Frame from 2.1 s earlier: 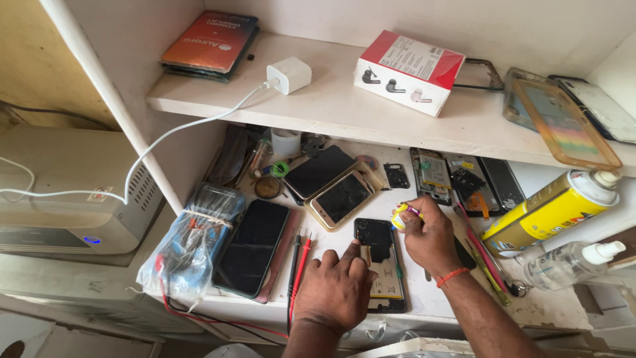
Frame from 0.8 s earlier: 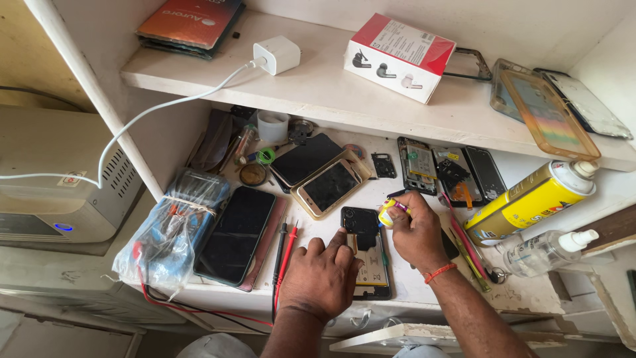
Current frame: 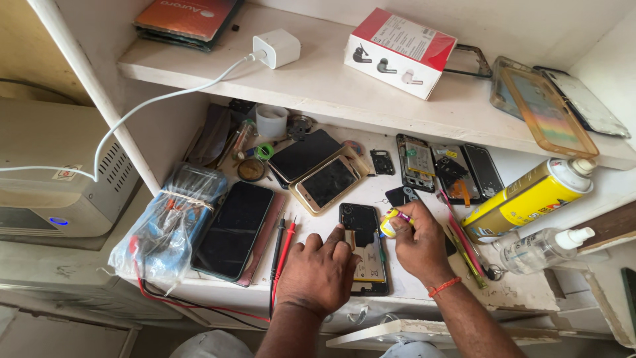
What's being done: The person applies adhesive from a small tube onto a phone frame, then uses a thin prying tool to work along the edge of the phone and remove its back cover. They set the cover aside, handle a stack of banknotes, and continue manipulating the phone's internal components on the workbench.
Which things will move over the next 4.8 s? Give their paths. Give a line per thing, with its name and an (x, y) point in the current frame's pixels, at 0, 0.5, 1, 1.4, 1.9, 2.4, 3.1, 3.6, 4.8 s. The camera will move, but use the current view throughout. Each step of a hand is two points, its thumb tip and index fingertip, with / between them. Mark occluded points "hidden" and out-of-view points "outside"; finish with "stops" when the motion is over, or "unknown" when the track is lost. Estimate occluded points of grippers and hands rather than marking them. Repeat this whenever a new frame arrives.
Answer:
small yellow glue tube: (393, 222) (420, 230) (356, 225) (328, 212) (432, 219) (429, 220) (422, 217) (424, 224) (434, 239)
left hand: (360, 257)/(345, 246) (375, 257)/(358, 249) (295, 246)/(286, 226) (280, 246)/(268, 217) (430, 254)/(402, 223) (410, 243)/(404, 224) (410, 272)/(406, 237) (410, 278)/(405, 236) (412, 288)/(409, 242)
right hand: (398, 216)/(398, 212) (413, 223)/(414, 218) (353, 220)/(354, 215) (346, 209)/(344, 211) (436, 210)/(435, 213) (436, 213)/(433, 215) (428, 211)/(423, 212) (427, 218)/(426, 217) (436, 233)/(437, 232)

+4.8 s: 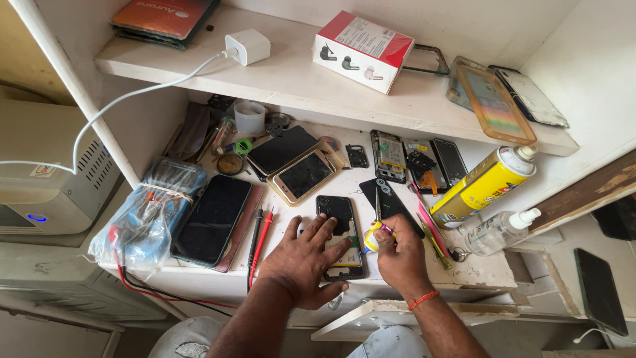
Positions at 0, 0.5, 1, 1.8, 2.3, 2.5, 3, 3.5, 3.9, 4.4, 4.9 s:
small yellow glue tube: (375, 236) (373, 240) (373, 256) (362, 273) (366, 286) (365, 288) (351, 300) (339, 304) (342, 307) (321, 312) (314, 306)
right hand: (376, 230)/(378, 228) (374, 237)/(375, 234) (376, 250)/(377, 247) (364, 267)/(365, 266) (367, 280)/(367, 278) (366, 282)/(365, 280) (354, 293)/(353, 289) (341, 298)/(343, 295) (341, 302)/(344, 298) (322, 306)/(325, 302) (315, 303)/(319, 297)

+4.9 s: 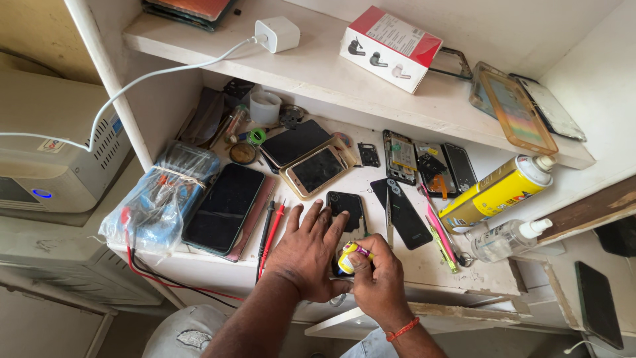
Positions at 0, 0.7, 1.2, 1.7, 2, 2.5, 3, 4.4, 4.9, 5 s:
small yellow glue tube: (349, 257) (350, 244) (349, 233) (349, 218) (353, 218) (356, 222) (358, 215) (369, 187) stops
left hand: (350, 289)/(340, 212) (359, 280)/(328, 200) (363, 275)/(328, 195) (356, 276)/(322, 203) (359, 267)/(324, 202) (364, 266)/(331, 201) (368, 266)/(334, 201) (387, 254)/(349, 194) stops
right hand: (350, 253)/(354, 250) (352, 239)/(355, 235) (354, 229)/(356, 225) (354, 213)/(355, 209) (358, 214)/(359, 210) (361, 217)/(363, 212) (363, 210)/(365, 206) (373, 183)/(375, 180) (376, 179)/(378, 177) (375, 178)/(377, 176)

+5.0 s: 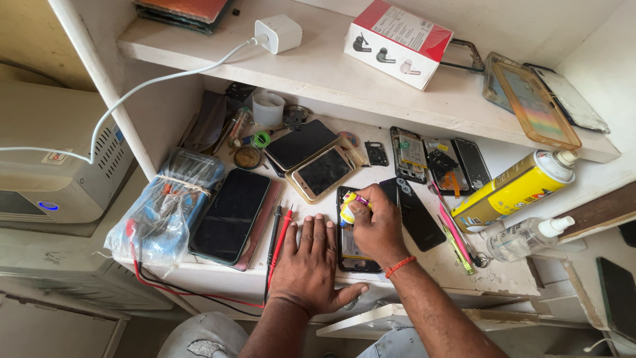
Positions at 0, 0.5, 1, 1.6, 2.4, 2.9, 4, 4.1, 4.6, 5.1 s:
small yellow glue tube: (349, 208) (351, 202) (353, 196) (354, 193) (355, 186) (356, 181) (364, 175) (364, 175) (364, 172) (364, 169)
left hand: (367, 289)/(326, 222) (370, 286)/(330, 221) (371, 283)/(331, 219) (373, 282)/(333, 218) (374, 275)/(336, 213) (374, 274)/(337, 213) (383, 267)/(345, 209) stops
right hand: (353, 202)/(355, 200) (356, 198)/(358, 196) (356, 192)/(358, 188) (357, 188)/(360, 185) (359, 180)/(363, 178) (360, 174)/(363, 172) (368, 170)/(370, 167) stops

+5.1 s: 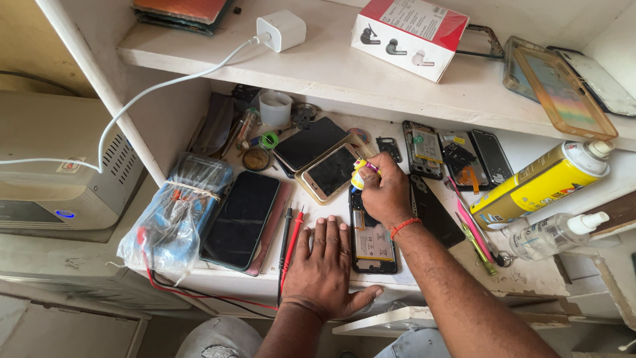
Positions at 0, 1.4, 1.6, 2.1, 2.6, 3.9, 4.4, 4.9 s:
small yellow glue tube: (359, 174) (359, 177) (357, 179) (357, 187) (403, 199) (414, 242) (416, 240) (421, 240)
right hand: (363, 169)/(365, 167) (363, 172)/(365, 171) (360, 173)/(363, 172) (361, 181)/(364, 178) (423, 193)/(416, 191) (424, 239)/(415, 230) (428, 237)/(417, 228) (431, 236)/(420, 225)

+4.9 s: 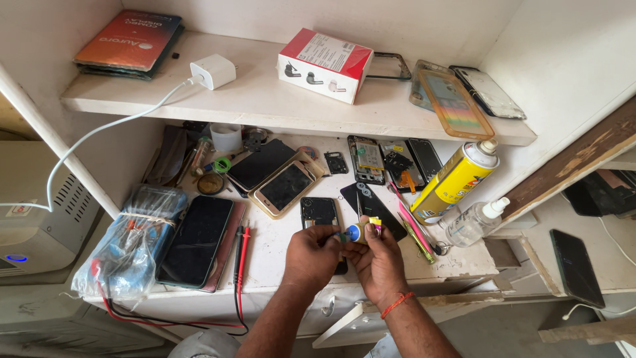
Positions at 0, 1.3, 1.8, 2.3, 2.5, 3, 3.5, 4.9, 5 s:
small yellow glue tube: (363, 230) (363, 233) (365, 235) (367, 235) (364, 235) (369, 234) (265, 198) (258, 213) (258, 213)
metal tweezers: (359, 204) (359, 204) (359, 204) (359, 204) (359, 204) (359, 204) (361, 210) (357, 228) (357, 228)
left hand: (337, 239)/(338, 231) (343, 233)/(340, 233) (347, 239)/(347, 235) (348, 240)/(348, 238) (342, 246)/(345, 241) (343, 239)/(344, 240) (259, 220)/(254, 219) (305, 276)/(295, 246) (305, 276)/(297, 246)
right hand: (371, 225)/(362, 218) (366, 228)/(364, 226) (369, 228)/(366, 226) (370, 226)/(367, 227) (368, 228)/(364, 227) (374, 229)/(370, 225) (380, 229)/(366, 224) (381, 226)/(401, 214) (375, 230)/(401, 219)

